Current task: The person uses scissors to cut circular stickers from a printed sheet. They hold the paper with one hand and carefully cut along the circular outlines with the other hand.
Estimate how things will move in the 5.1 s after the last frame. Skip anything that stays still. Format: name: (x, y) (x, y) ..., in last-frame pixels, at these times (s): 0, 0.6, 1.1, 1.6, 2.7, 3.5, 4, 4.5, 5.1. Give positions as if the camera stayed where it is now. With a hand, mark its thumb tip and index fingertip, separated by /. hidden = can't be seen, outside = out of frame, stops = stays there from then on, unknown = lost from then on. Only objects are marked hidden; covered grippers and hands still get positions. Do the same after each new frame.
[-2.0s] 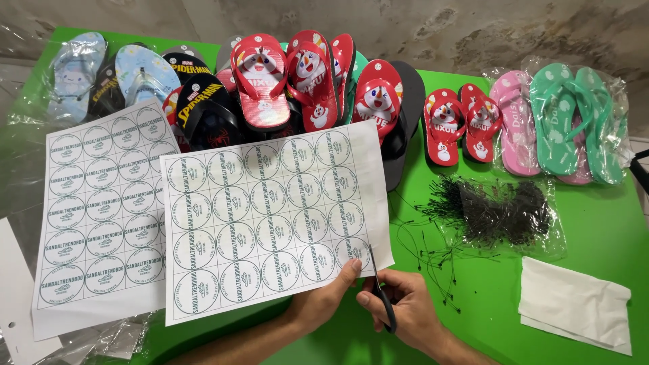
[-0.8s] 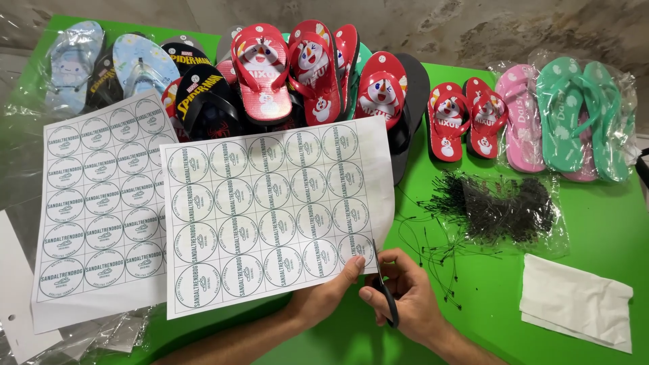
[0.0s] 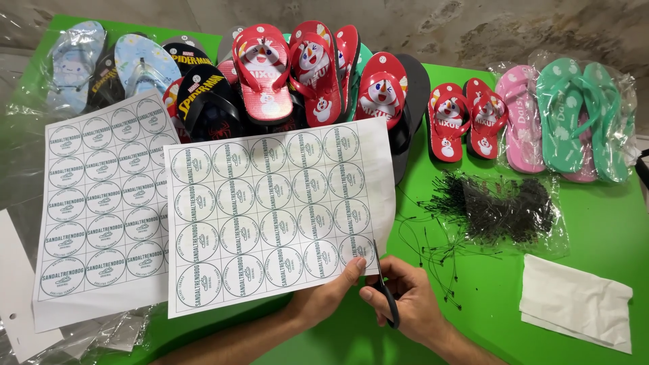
left hand: (362, 259)/(365, 238) (362, 261)/(366, 241) (364, 262)/(369, 249) (366, 263)/(372, 249) (367, 266)/(373, 247) (369, 265)/(375, 250) (370, 268)/(376, 252) (372, 268)/(380, 256) (372, 270)/(376, 250)

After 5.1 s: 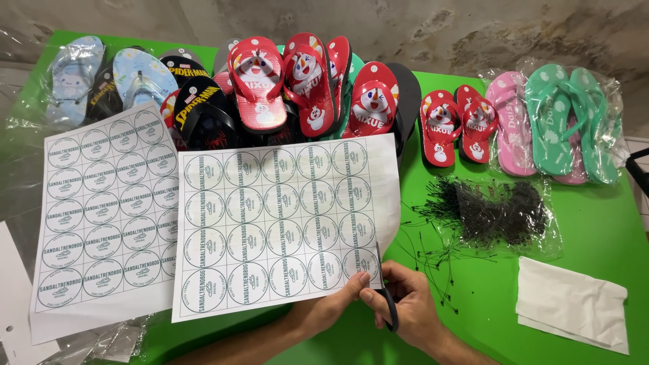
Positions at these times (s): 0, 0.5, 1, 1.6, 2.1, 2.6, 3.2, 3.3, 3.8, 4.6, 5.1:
left hand: (367, 273)/(371, 253) (368, 275)/(373, 253) (359, 272)/(361, 244) (362, 272)/(371, 250) (364, 273)/(373, 251) (364, 273)/(372, 263) (365, 275)/(372, 261) (365, 275)/(373, 261) (366, 273)/(371, 266) (366, 274)/(371, 268) (366, 275)/(371, 275)

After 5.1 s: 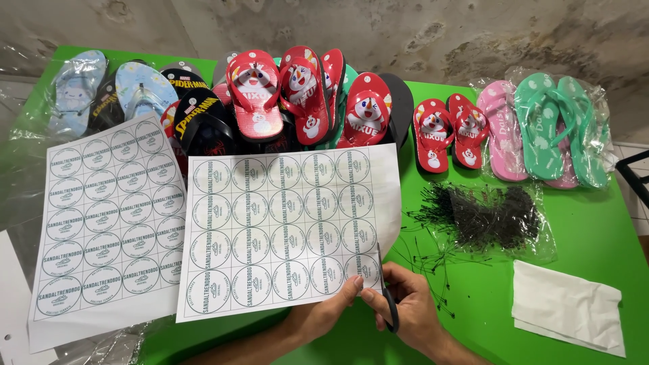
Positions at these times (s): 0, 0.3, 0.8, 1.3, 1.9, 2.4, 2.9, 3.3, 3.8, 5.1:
left hand: (361, 279)/(366, 279) (362, 279)/(366, 278) (361, 281)/(364, 278) (363, 284)/(364, 285) (362, 284)/(364, 285) (363, 284)/(361, 288) (362, 284)/(361, 293) stops

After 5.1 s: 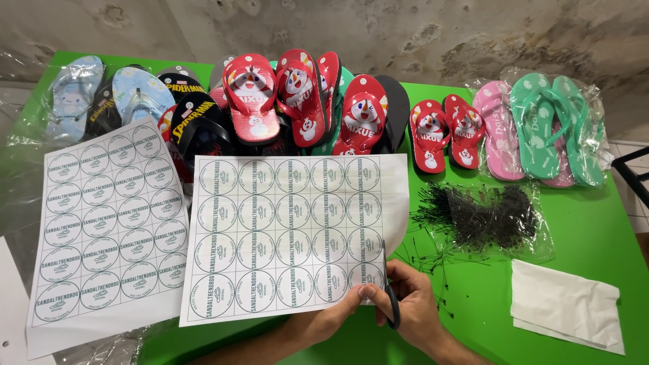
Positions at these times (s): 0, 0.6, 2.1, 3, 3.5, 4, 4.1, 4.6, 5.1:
left hand: (364, 287)/(363, 295) (366, 288)/(364, 299) (367, 291)/(372, 267) (370, 295)/(376, 264) (370, 295)/(377, 267) (370, 298)/(373, 262) stops
right hand: (364, 289)/(367, 283) (365, 288)/(369, 283) (369, 286)/(370, 281) (370, 285)/(371, 280) (372, 285)/(373, 277) (373, 283)/(375, 277) stops

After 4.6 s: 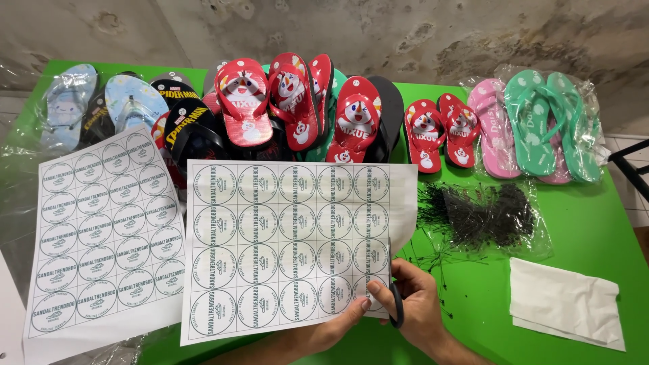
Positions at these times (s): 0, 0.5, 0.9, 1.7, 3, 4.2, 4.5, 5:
left hand: (367, 301)/(367, 262) (368, 303)/(370, 265) (369, 305)/(368, 299) (369, 313)/(364, 316) (371, 319)/(371, 281) (374, 310)/(368, 265) (373, 311)/(371, 278) (373, 319)/(368, 297)
right hand: (371, 286)/(372, 278) (371, 283)/(373, 276) (373, 283)/(374, 277) (373, 288)/(374, 280) (373, 290)/(381, 293) (377, 282)/(378, 278) (376, 283)/(375, 276) (374, 286)/(378, 286)

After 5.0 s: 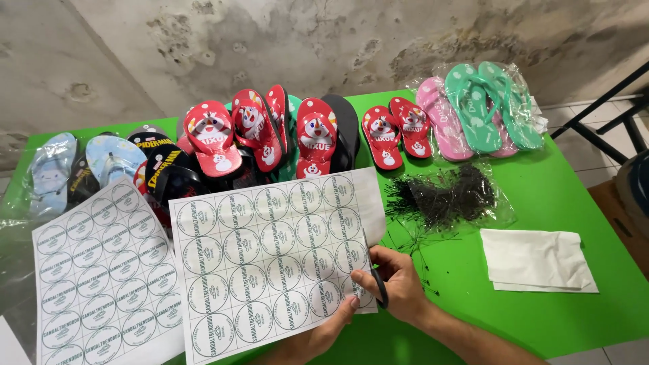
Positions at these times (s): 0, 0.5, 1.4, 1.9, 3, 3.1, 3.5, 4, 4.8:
white sheet of round green stickers: (279, 261) (276, 263) (277, 264) (280, 267) (275, 270) (277, 271) (277, 306) (263, 329) (263, 331)
black-handled scissors: (374, 271) (375, 272) (375, 270) (376, 270) (377, 271) (380, 275) (383, 330) (363, 359) (361, 363)
left hand: (357, 304)/(352, 287) (358, 306)/(347, 270) (356, 307)/(344, 267) (357, 307)/(344, 266) (361, 316)/(350, 270) (363, 321)/(351, 271) (357, 364)/(355, 342) outside/(337, 362) outside/(319, 349)
right hand: (352, 274)/(357, 274) (353, 275)/(358, 275) (354, 274)/(369, 280) (354, 273)/(369, 278) (353, 273)/(382, 282) (355, 277)/(378, 286) (357, 335)/(357, 319) (337, 363)/(340, 342) (333, 363)/(346, 361)

